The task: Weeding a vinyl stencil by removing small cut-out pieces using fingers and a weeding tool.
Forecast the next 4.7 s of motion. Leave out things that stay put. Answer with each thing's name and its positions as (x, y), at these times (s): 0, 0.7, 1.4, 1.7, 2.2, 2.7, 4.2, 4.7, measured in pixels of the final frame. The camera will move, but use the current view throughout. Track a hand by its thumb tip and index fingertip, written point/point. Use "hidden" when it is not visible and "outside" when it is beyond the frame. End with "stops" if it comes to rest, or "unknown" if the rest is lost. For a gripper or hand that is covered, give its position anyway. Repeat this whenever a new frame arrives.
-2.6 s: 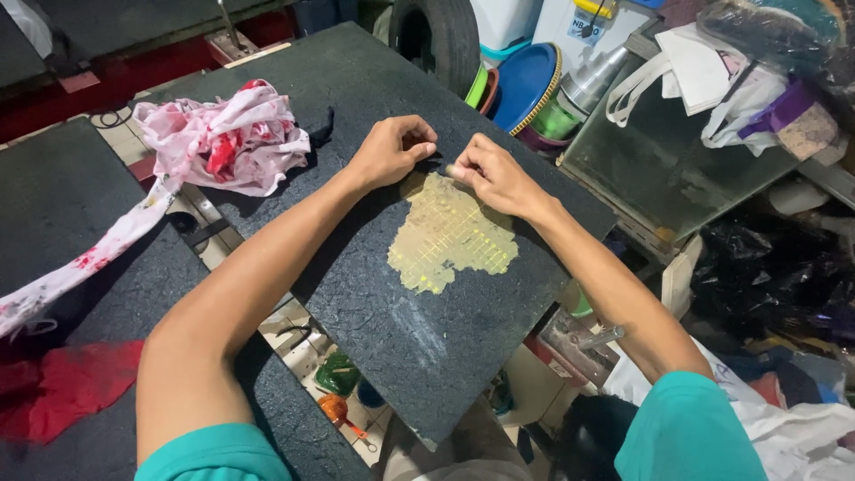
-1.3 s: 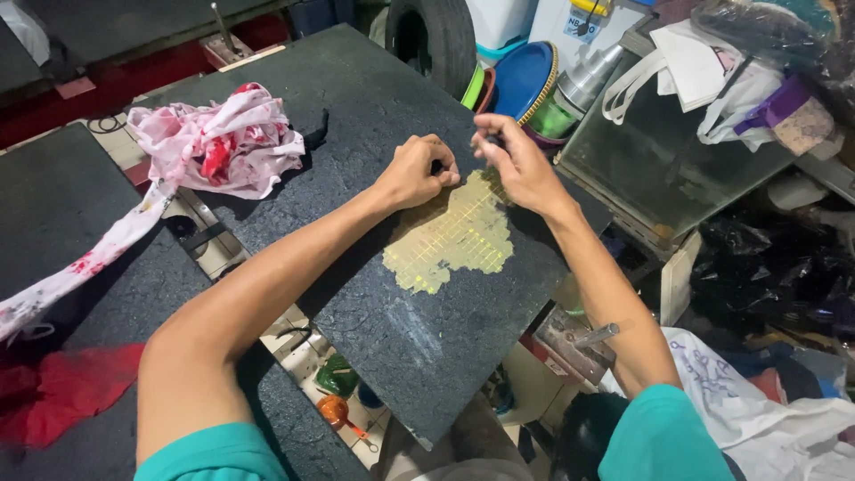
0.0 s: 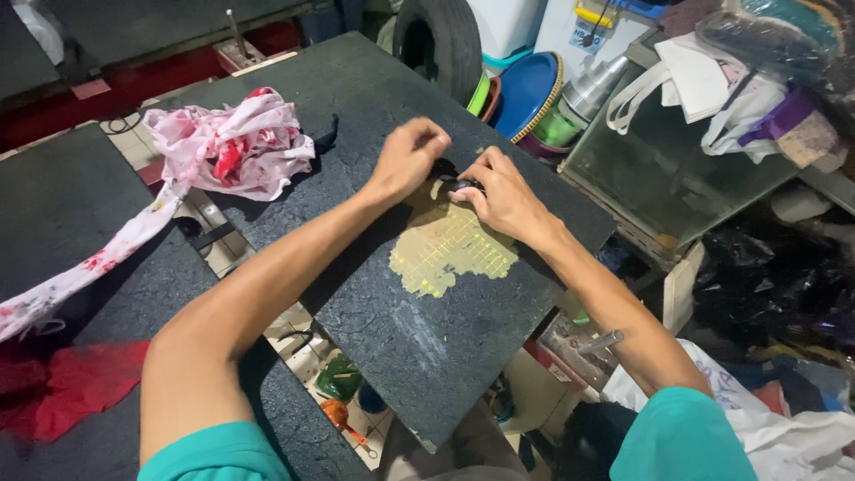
small black wad of peeled vinyl: (462, 184) (473, 173) (472, 178) (467, 172) (466, 168) (466, 176) (465, 173) (470, 163)
left hand: (444, 138)/(449, 142) outside (476, 313)/(514, 313) (445, 169)/(448, 154) (446, 176)/(457, 170) (466, 179)/(465, 173) (467, 185)/(467, 172) (461, 177)/(472, 153)
right hand: (457, 195)/(461, 181) (460, 179)/(466, 179) (458, 189)/(466, 173) (460, 184)/(466, 169) (458, 179)/(463, 164) (459, 198)/(465, 165) (469, 177)/(468, 170) (465, 172)/(469, 175)

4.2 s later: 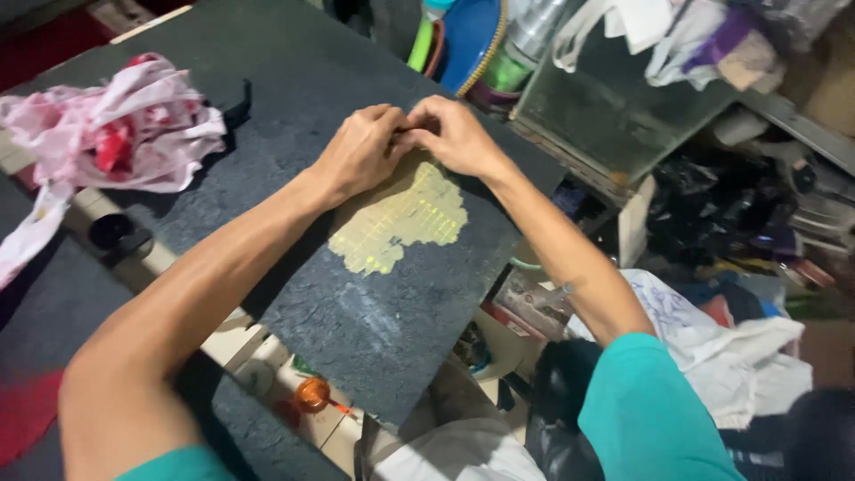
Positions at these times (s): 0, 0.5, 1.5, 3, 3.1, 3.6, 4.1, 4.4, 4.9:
small black wad of peeled vinyl: (401, 131) (406, 119) (410, 132) (438, 76) (428, 82) (438, 101) (439, 118) (414, 135) (404, 129)
left hand: (405, 144)/(403, 129) (397, 136)/(405, 108) (382, 131)/(395, 123) (399, 105)/(395, 111) (411, 122)/(404, 117) (412, 139)/(408, 134) (406, 131)/(399, 131) (401, 129)/(398, 131) (387, 87)/(387, 82)
right hand: (406, 135)/(404, 127) (402, 130)/(407, 133) (402, 143)/(399, 109) (415, 87)/(439, 63) (404, 99)/(427, 70) (416, 110)/(421, 82) (419, 134)/(416, 101) (409, 142)/(409, 122) (402, 135)/(403, 126)

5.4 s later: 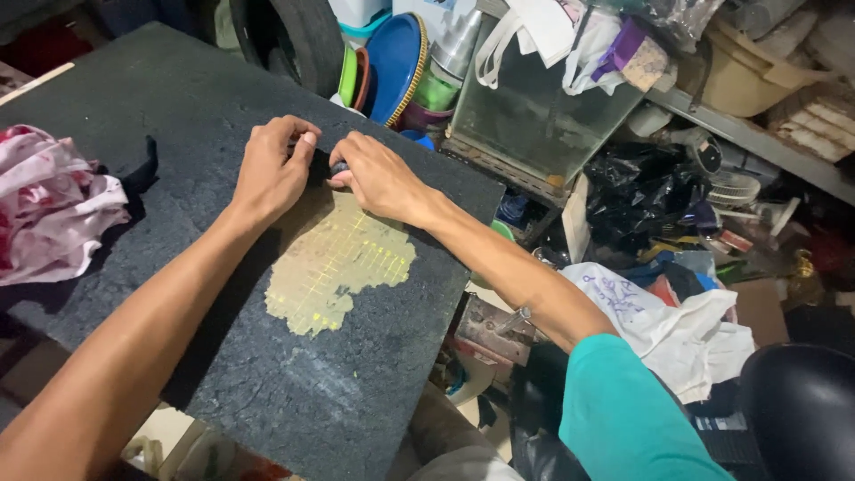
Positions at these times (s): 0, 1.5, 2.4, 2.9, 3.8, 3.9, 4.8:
left hand: (310, 135)/(317, 134) (331, 171)/(319, 171) (332, 174)/(319, 174) (319, 144)/(319, 156) (351, 171)/(335, 171) (347, 164)/(332, 181) (337, 166)/(326, 172)
right hand: (332, 180)/(337, 166) (339, 182)/(337, 156) (345, 187)/(339, 163) (332, 191)/(333, 161) (341, 186)/(347, 166) (336, 185)/(349, 168) (335, 169)/(325, 141)

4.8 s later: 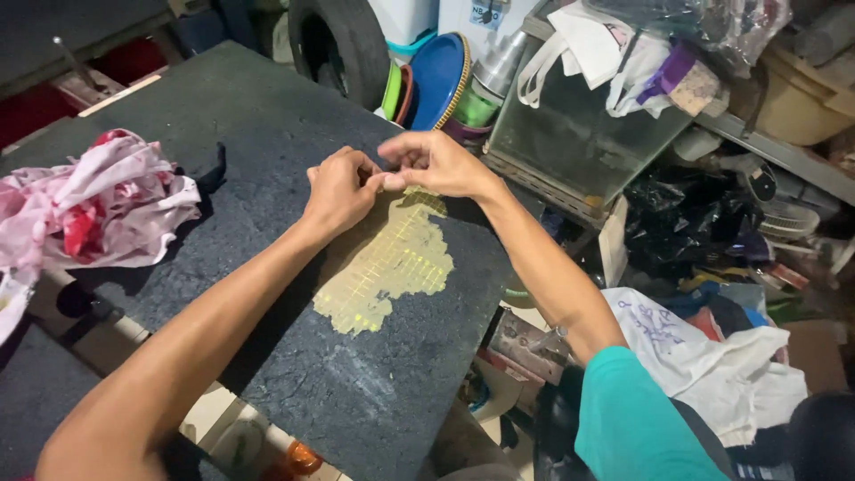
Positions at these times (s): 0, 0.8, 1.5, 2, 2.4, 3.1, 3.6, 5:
small black wad of peeled vinyl: (391, 167) (384, 175) (391, 173) (386, 174) hidden hidden (360, 186) (367, 180)
left hand: (386, 177)/(376, 183) (391, 184)/(376, 186) (387, 186)/(373, 179) (386, 183)/(379, 178) (319, 118)/(331, 109) (287, 207)/(282, 202) (373, 201)/(361, 179) (377, 194)/(366, 184)
right hand: (387, 181)/(379, 154) (390, 192)/(386, 169) (396, 193)/(379, 157) (386, 176)/(381, 172) (386, 158)/(402, 145) (371, 203)/(369, 189) (371, 173)/(380, 178) (380, 170)/(389, 174)

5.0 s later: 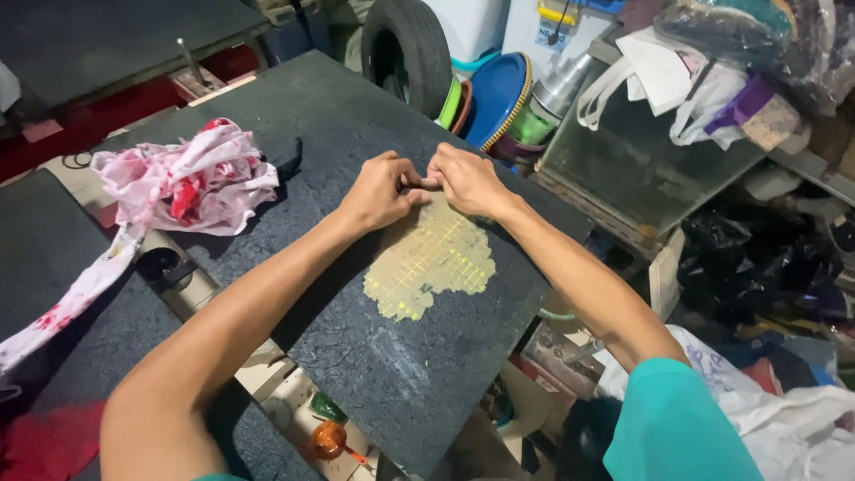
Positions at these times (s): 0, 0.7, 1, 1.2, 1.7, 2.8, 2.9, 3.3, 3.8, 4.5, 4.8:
small black wad of peeled vinyl: (419, 183) (445, 178) (457, 175) hidden hidden hidden hidden hidden hidden hidden hidden
left hand: (427, 196)/(418, 186) (418, 181)/(406, 183) (418, 179)/(406, 182) (419, 178)/(407, 181) (390, 147)/(391, 156) (351, 137)/(347, 143) (352, 139)/(349, 144) stops
right hand: (432, 175)/(440, 180) (430, 181)/(435, 182) (433, 193)/(431, 170) (428, 186)/(430, 181) (428, 169)/(431, 172) (443, 171)/(450, 141) (442, 185)/(445, 170) (441, 181)/(452, 185) (440, 185)/(450, 171) (437, 184)/(450, 180) (446, 177)/(458, 175)

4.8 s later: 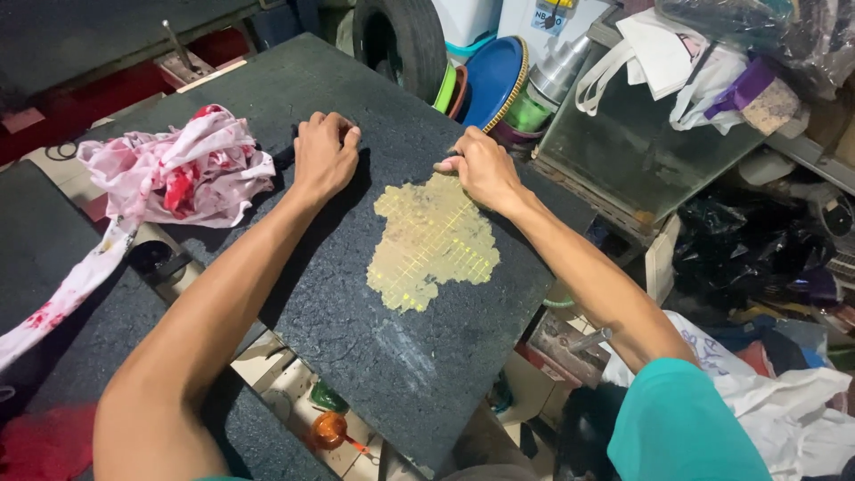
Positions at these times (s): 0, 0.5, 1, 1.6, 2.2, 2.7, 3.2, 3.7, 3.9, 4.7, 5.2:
right hand: (448, 164)/(460, 161) (467, 122)/(463, 133) (419, 158)/(419, 159) (415, 185)/(413, 170) (407, 166)/(418, 171) (404, 164)/(419, 168) (406, 162)/(417, 171) (407, 175)/(414, 178) (411, 188)/(414, 170) (410, 164)/(422, 171) (416, 156)/(419, 168)

